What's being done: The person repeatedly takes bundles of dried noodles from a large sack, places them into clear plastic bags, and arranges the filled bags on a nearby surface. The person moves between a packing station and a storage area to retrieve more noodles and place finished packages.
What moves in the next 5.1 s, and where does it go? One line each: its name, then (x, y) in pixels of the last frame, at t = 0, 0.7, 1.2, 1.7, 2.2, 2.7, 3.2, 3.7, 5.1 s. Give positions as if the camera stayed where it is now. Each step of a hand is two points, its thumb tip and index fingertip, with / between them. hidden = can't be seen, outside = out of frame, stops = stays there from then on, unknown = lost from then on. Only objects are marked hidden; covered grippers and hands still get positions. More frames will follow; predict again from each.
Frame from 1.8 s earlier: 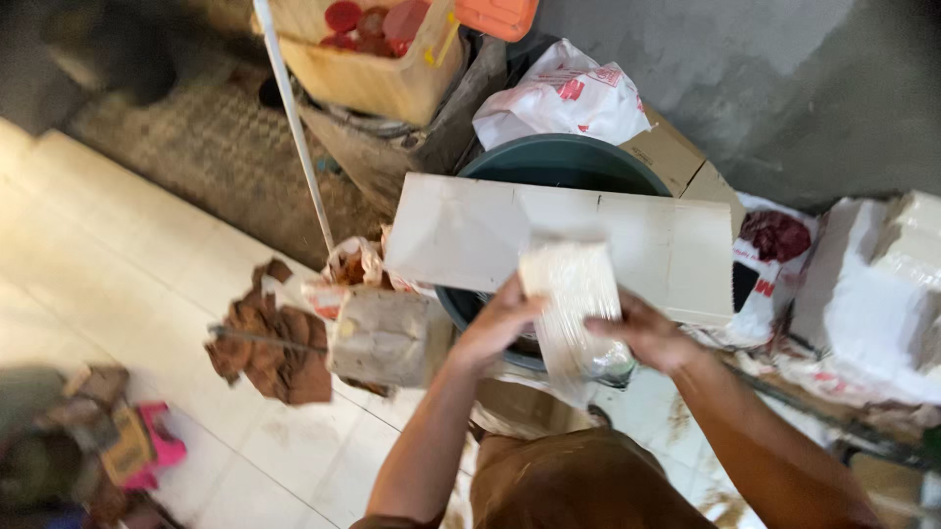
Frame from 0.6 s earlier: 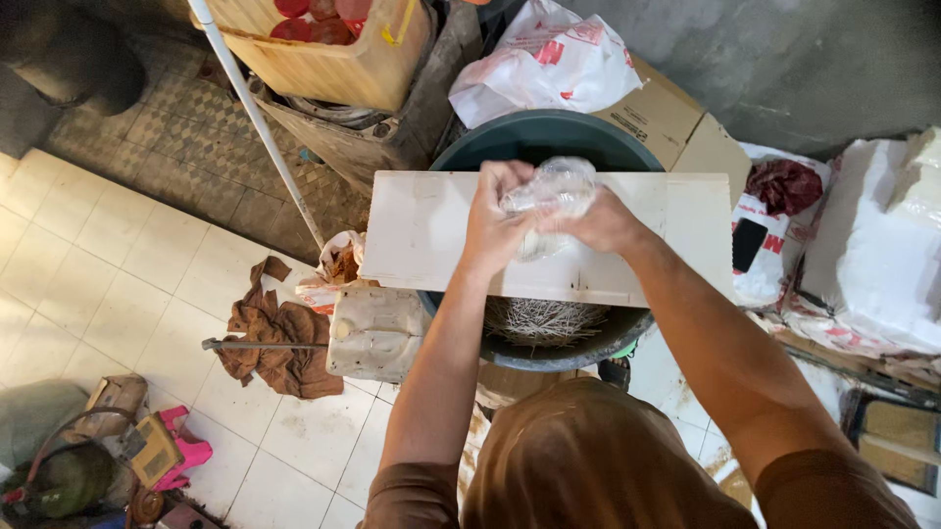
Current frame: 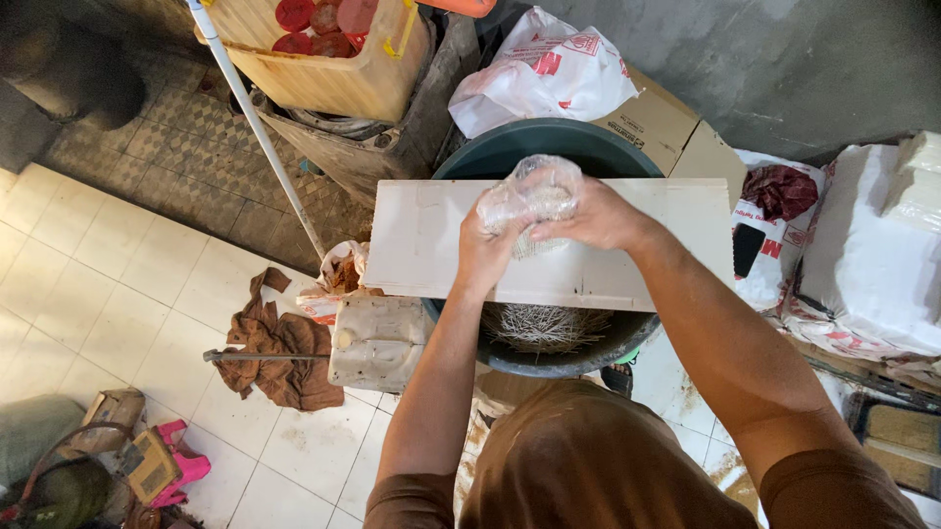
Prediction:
clear plastic bag of dried noodles: (538, 210) (533, 210) (527, 219) (526, 226) (533, 223) (533, 214) (529, 216) (529, 211) (525, 219)
left hand: (529, 214)/(521, 194) (530, 219)/(513, 190) (525, 227)/(510, 194) (535, 242)/(514, 207) (546, 235)/(508, 194) (533, 226)/(516, 195) (532, 234)/(512, 200) (527, 225)/(516, 198) (523, 227)/(510, 203)
right hand: (536, 236)/(526, 192) (536, 228)/(540, 192) (534, 237)/(537, 209) (538, 247)/(537, 195) (528, 240)/(537, 194) (539, 233)/(544, 183) (534, 227)/(530, 195) (537, 226)/(536, 186) (533, 238)/(535, 194)

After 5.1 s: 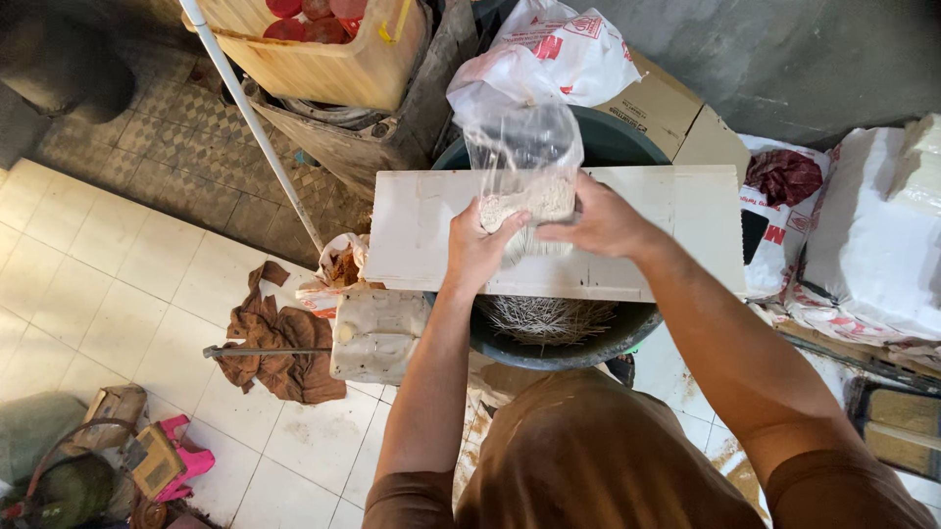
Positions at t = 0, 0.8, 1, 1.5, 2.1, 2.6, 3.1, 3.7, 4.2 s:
clear plastic bag of dried noodles: (529, 210) (530, 211) (524, 210) (526, 216) (526, 220) (570, 220) (576, 233) (567, 221) (554, 215)
left hand: (528, 219)/(514, 194) (533, 225)/(515, 198) (527, 224)/(520, 200) (531, 233)/(516, 200) (524, 230)/(509, 201) (545, 231)/(535, 191) (563, 244)/(556, 214) (558, 241)/(550, 195) (547, 231)/(542, 189)
right hand: (539, 230)/(539, 184) (531, 226)/(533, 188) (532, 231)/(533, 189) (532, 238)/(538, 192) (528, 241)/(530, 215) (589, 230)/(580, 201) (594, 250)/(591, 214) (560, 242)/(587, 211) (550, 232)/(573, 208)

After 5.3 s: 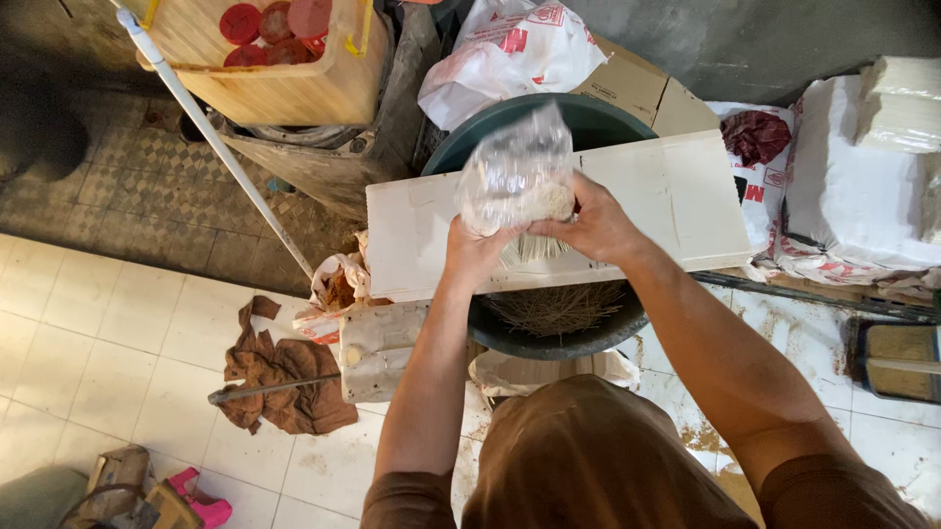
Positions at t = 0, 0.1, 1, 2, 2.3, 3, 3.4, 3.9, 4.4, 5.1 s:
clear plastic bag of dried noodles: (522, 206) (525, 213) (540, 203) (529, 209) (566, 309) (699, 288) (694, 301) (554, 201) (556, 203) (545, 201)
left hand: (529, 222)/(519, 193) (530, 229)/(513, 195) (541, 220)/(511, 184) (527, 211)/(517, 197) (543, 266)/(554, 264) (568, 269)/(524, 212) (611, 307)/(627, 312) (565, 218)/(540, 178) (559, 220)/(552, 203) (551, 225)/(535, 201)
right hand: (531, 226)/(540, 184) (535, 229)/(544, 195) (546, 212)/(551, 179) (531, 217)/(540, 199) (592, 252)/(574, 259) (723, 278)/(715, 273) (716, 295)/(704, 278) (567, 213)/(576, 183) (551, 224)/(567, 183) (545, 220)/(558, 187)

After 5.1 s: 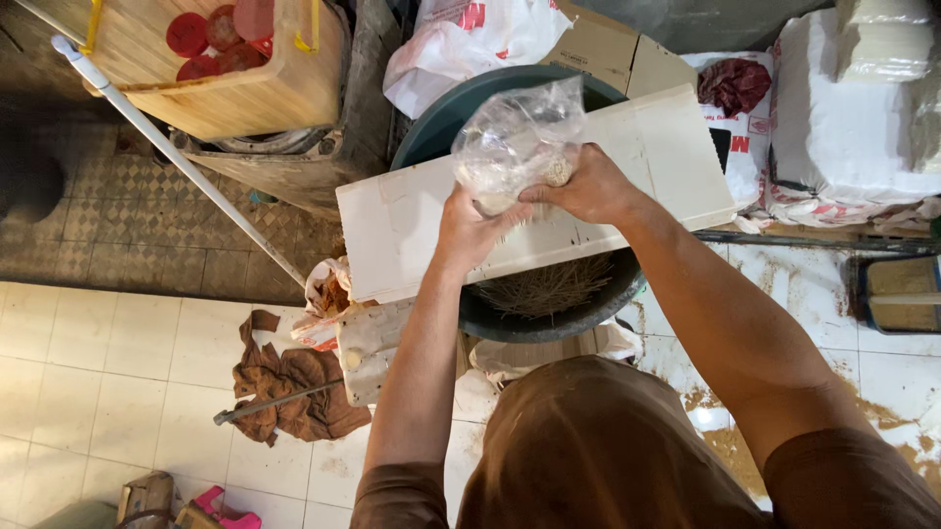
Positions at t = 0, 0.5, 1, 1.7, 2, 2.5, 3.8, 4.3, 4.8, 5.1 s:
clear plastic bag of dried noodles: (516, 179) (508, 186) (516, 189) (507, 180) (509, 187) (498, 192) (501, 202) (495, 198) (485, 206) (462, 203)
left hand: (525, 204)/(506, 180) (517, 202)/(488, 173) (520, 206)/(496, 181) (512, 198)/(490, 179) (516, 209)/(485, 171) (504, 200)/(493, 178) (504, 214)/(480, 183) (503, 210)/(477, 170) (494, 216)/(462, 179) (470, 213)/(447, 181)
right hand: (518, 199)/(528, 163) (513, 202)/(513, 168) (519, 197)/(519, 163) (513, 189)/(515, 152) (516, 206)/(518, 164) (510, 210)/(521, 162) (513, 206)/(514, 175) (502, 210)/(493, 161) (492, 216)/(499, 168) (471, 217)/(475, 171)

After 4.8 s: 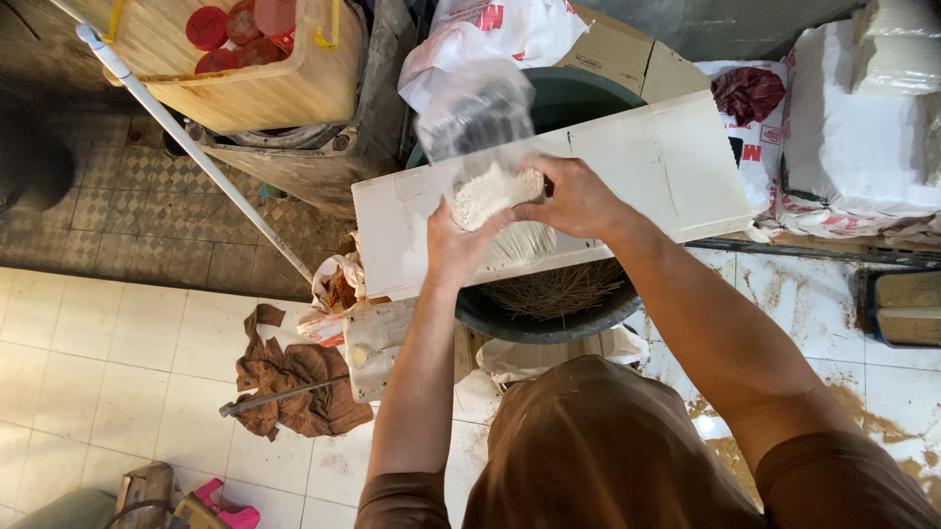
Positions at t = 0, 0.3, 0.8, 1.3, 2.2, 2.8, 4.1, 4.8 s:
clear plastic bag of dried noodles: (503, 206) (480, 202) (478, 212) (533, 234) (583, 329) (533, 229) (505, 190) (530, 186)
left hand: (512, 216)/(480, 178) (487, 211)/(465, 179) (486, 223)/(463, 192) (527, 222)/(520, 211) (574, 349)/(580, 344) (515, 254)/(533, 251) (546, 223)/(515, 179) (532, 208)/(519, 178)
right hand: (510, 216)/(517, 168) (489, 216)/(494, 170) (493, 213)/(497, 184) (537, 189)/(532, 166) (593, 333)/(593, 306) (567, 257)/(579, 203) (544, 116)/(517, 113) (537, 199)/(539, 169)

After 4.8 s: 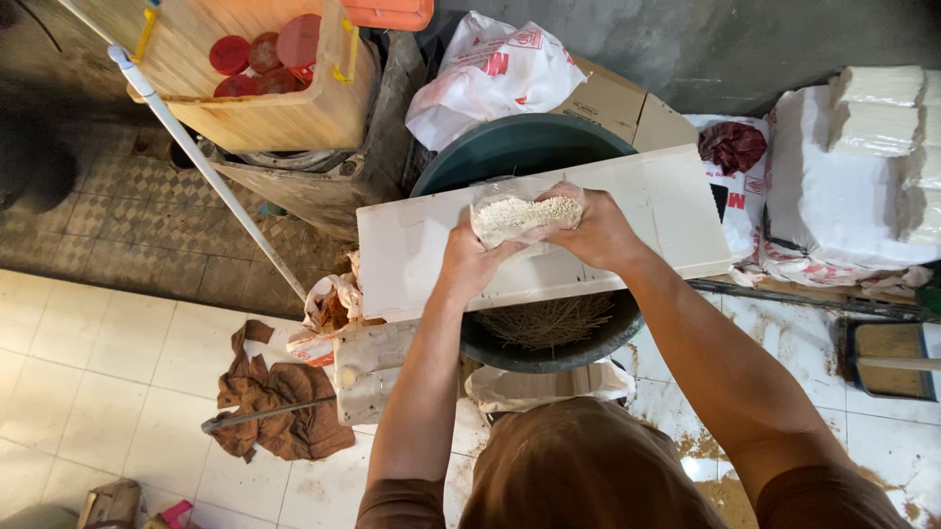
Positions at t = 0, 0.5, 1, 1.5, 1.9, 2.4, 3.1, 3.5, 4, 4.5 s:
clear plastic bag of dried noodles: (528, 220) (607, 267) (743, 381) (840, 495) outside outside (849, 181) (871, 176) stops
left hand: (529, 241)/(518, 213) (590, 245)/(578, 223) (759, 342)/(764, 314) (839, 434)/(816, 406) outside (905, 289)/(875, 274) (854, 159)/(815, 147) (847, 165)/(805, 149) (854, 139)/(823, 127) (803, 173)/(770, 167)
right hand: (534, 233)/(537, 206) (605, 266)/(600, 234) (737, 373)/(717, 329) (848, 468)/(846, 394) outside outside (844, 209)/(824, 210) (850, 204)/(864, 193) (827, 189)/(841, 171) (849, 204)/(868, 182)

